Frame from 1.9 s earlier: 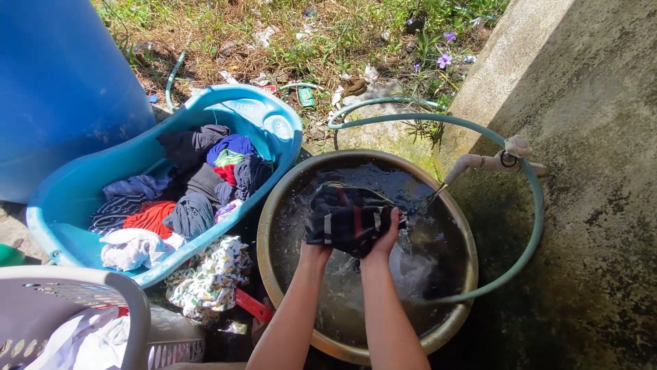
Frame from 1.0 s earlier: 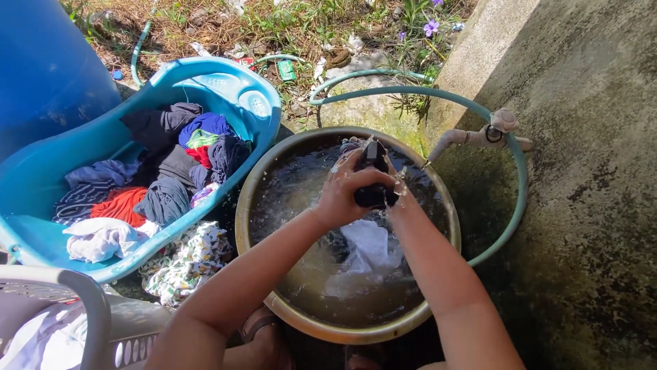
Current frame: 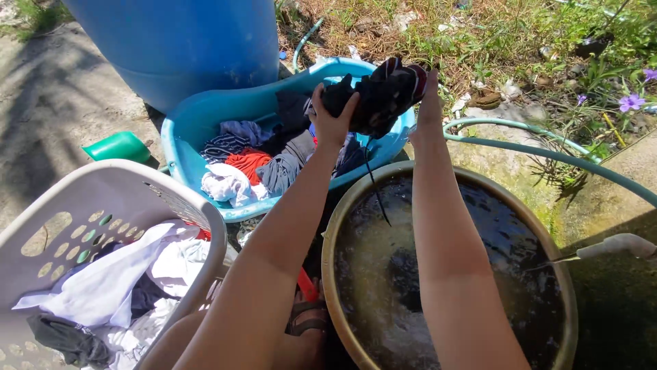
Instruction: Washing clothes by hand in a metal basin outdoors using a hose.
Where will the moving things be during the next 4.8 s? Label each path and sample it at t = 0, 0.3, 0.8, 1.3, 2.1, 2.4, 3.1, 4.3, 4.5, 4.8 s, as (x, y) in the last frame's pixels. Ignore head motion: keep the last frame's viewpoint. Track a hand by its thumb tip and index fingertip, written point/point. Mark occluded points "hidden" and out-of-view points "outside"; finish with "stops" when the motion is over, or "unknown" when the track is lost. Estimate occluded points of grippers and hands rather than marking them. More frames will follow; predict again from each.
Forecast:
dark shorts with red and white stripes: (375, 98) (300, 103) stops
small white cloth: (434, 282) (434, 282) (434, 282) (434, 282) (432, 276) (426, 275) (475, 253) (443, 273) (419, 267) (332, 183)
left hand: (358, 102)/(323, 88) (373, 163)/(360, 144) (390, 256)/(381, 237) (399, 217)/(406, 224) (374, 240)/(372, 241) (398, 260)/(406, 264) (434, 263)/(432, 239) (446, 268)/(452, 267) (422, 255)/(428, 254) (298, 165)/(303, 164)
right hand: (446, 75)/(424, 77) (428, 160)/(437, 138) (404, 257)/(412, 244) (414, 225)/(430, 217) (472, 257)/(486, 260) (399, 266)/(404, 259) (513, 229)/(491, 225) (452, 259)/(433, 254) (430, 246)/(407, 258) (448, 221)/(434, 209)

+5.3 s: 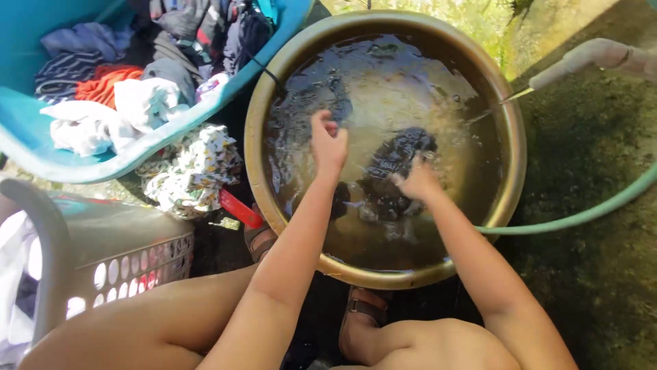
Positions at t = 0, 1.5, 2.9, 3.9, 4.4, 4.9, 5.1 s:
black sock: (398, 159) (385, 148) (389, 145) (393, 150) (411, 159) (403, 166) (411, 181)
left hand: (339, 134)/(323, 117) (369, 129)/(370, 127) (376, 141)/(368, 123) (379, 131)/(397, 132) (391, 147)/(389, 152) (404, 155)/(404, 159) (419, 160)/(417, 166)
right hand: (391, 178)/(416, 154) (372, 140)/(380, 133) (388, 149)/(404, 151) (418, 121)/(401, 129) (464, 146)/(460, 159) (410, 148)/(412, 153) (412, 146)/(417, 162)

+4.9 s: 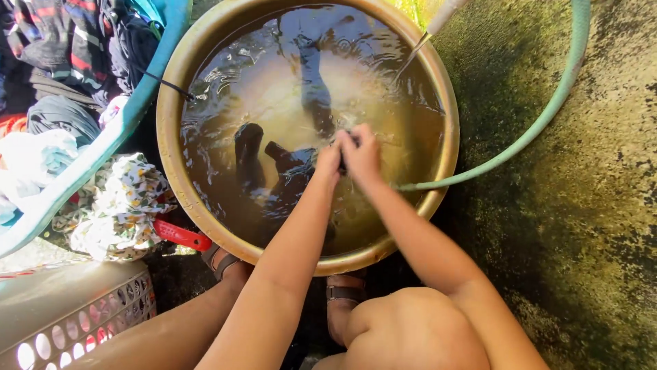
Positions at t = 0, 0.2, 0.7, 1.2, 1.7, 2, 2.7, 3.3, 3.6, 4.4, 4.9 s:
black sock: (346, 149) (355, 163) (356, 155) (359, 164) (353, 157) (339, 151) (355, 151) (358, 149) (349, 165) (132, 52) hidden
left hand: (346, 138)/(348, 142) (361, 139)/(361, 145) (341, 149)/(341, 153) (358, 140)/(361, 148) (342, 154)/(341, 155) (334, 138)/(347, 138) (324, 148)/(322, 151) (343, 146)/(340, 145) (360, 160)/(357, 149) (240, 172)/(239, 169) (303, 172)/(292, 160)
right hand: (343, 132)/(347, 135) (340, 131)/(350, 145) (367, 141)/(378, 147) (350, 125)/(364, 140) (376, 147)/(377, 137) (338, 143)/(346, 146) (382, 136)/(388, 132) (377, 120)/(376, 134) (364, 139)/(346, 138) (172, 18)/(213, 10) (315, 181)/(303, 147)

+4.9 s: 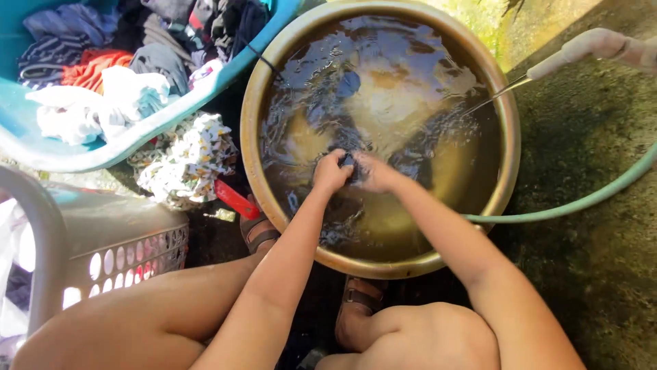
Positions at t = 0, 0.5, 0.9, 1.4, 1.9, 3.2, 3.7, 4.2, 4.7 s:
black sock: (348, 164) (346, 162) (329, 136) (345, 155) (361, 156) (375, 165) (370, 166) (367, 162) (361, 160)
left hand: (348, 165)/(340, 151) (342, 144)/(351, 150) (312, 127)/(302, 128) (354, 158)/(349, 153) (341, 147)/(343, 148) (366, 163)/(361, 148) (361, 165)/(352, 145) (350, 150)/(361, 146) (342, 144)/(368, 146)
right hand: (360, 176)/(357, 141) (345, 151)/(351, 152) (414, 136)/(412, 130) (363, 167)/(366, 160) (379, 152)/(372, 154) (380, 159)/(392, 159) (376, 162)/(379, 155) (374, 157)/(375, 153) (379, 143)/(365, 150)

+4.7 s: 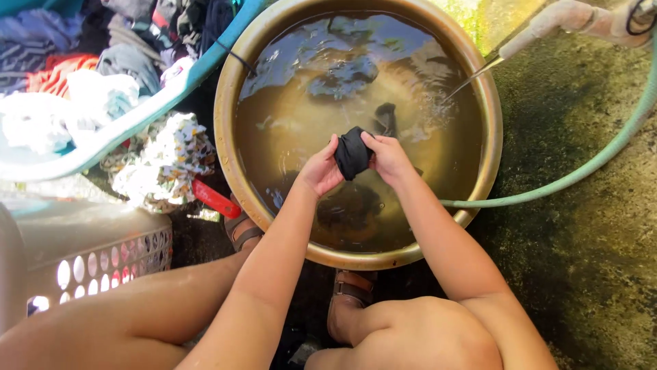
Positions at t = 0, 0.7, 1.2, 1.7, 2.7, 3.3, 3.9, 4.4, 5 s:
black sock: (352, 153) (358, 151) (349, 144) (360, 156) (386, 146) (312, 108) hidden hidden hidden
black sock: (385, 120) (385, 120) (385, 120) (385, 120) hidden hidden (375, 153) (377, 149) (377, 144)
left hand: (333, 137)/(359, 139) (314, 142)/(301, 145) (350, 140)/(358, 141) (328, 135)/(330, 144) (389, 152)/(381, 134) (288, 146)/(282, 137) (354, 175)/(351, 167) (364, 136)/(365, 137) (361, 153)/(356, 139)
right hand: (369, 135)/(356, 143) (421, 152)/(425, 164) (339, 147)/(352, 150) (390, 148)/(404, 141) (395, 126)/(380, 117) (309, 74)/(311, 90) (381, 169)/(389, 165) (384, 139)/(381, 143) (387, 150)/(385, 129)

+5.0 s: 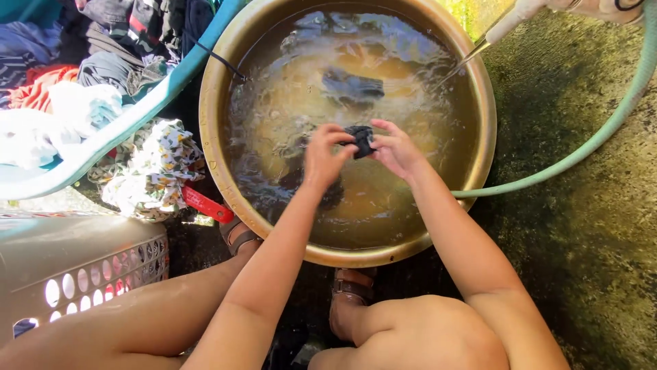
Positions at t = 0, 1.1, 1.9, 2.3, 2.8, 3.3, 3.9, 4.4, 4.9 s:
black sock: (358, 141) (362, 149) (352, 160) (342, 160) (349, 151) (354, 139) (346, 151) (331, 149) (347, 163)
left hand: (349, 147)/(343, 132) (347, 144)/(348, 130) (348, 156)/(334, 133) (333, 154)/(325, 141) (335, 147)/(337, 145) (338, 131)/(359, 132) (278, 139)/(275, 149) (344, 137)/(346, 141) (325, 160)/(322, 165)
right hand: (376, 140)/(373, 119) (372, 138)/(376, 140) (365, 151)/(371, 152) (350, 155)/(360, 157) (354, 148)/(364, 142) (374, 119)/(355, 125) (419, 139)/(417, 137) (326, 137)/(335, 147) (380, 157)/(382, 149)

